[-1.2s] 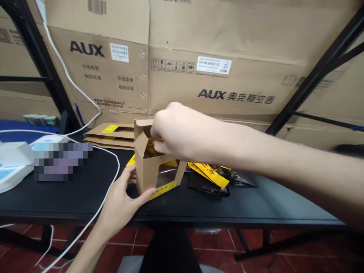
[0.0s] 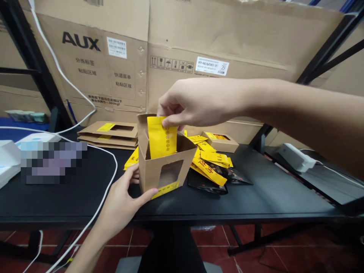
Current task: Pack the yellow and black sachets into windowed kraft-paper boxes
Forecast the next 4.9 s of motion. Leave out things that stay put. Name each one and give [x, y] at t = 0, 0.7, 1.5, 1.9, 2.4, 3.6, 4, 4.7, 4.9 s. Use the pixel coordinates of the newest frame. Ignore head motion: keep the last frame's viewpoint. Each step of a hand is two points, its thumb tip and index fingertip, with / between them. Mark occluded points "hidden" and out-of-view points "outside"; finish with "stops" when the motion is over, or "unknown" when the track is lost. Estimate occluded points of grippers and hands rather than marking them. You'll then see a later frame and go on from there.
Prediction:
open windowed kraft-paper box: [165, 165] [163, 164] [163, 165] [157, 164] hidden [149, 160] stops
yellow sachet: [163, 138] hidden hidden [163, 177] hidden [162, 180] stops
yellow sachet: [214, 158] [214, 158] [214, 158] [214, 158] [207, 153] [214, 147] [214, 145] stops
right hand: [165, 128]/[166, 132] [166, 152]/[168, 158] unknown

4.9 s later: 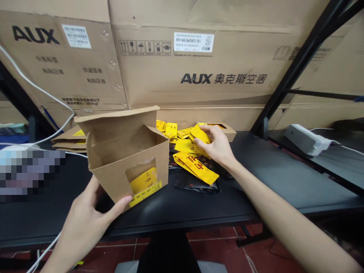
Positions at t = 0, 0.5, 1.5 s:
open windowed kraft-paper box: [129, 161] [132, 161] [138, 162]
yellow sachet: [200, 136] [197, 138] [203, 92]
right hand: [195, 139]/[198, 129] [194, 142]/[196, 128] [194, 74]/[214, 73]

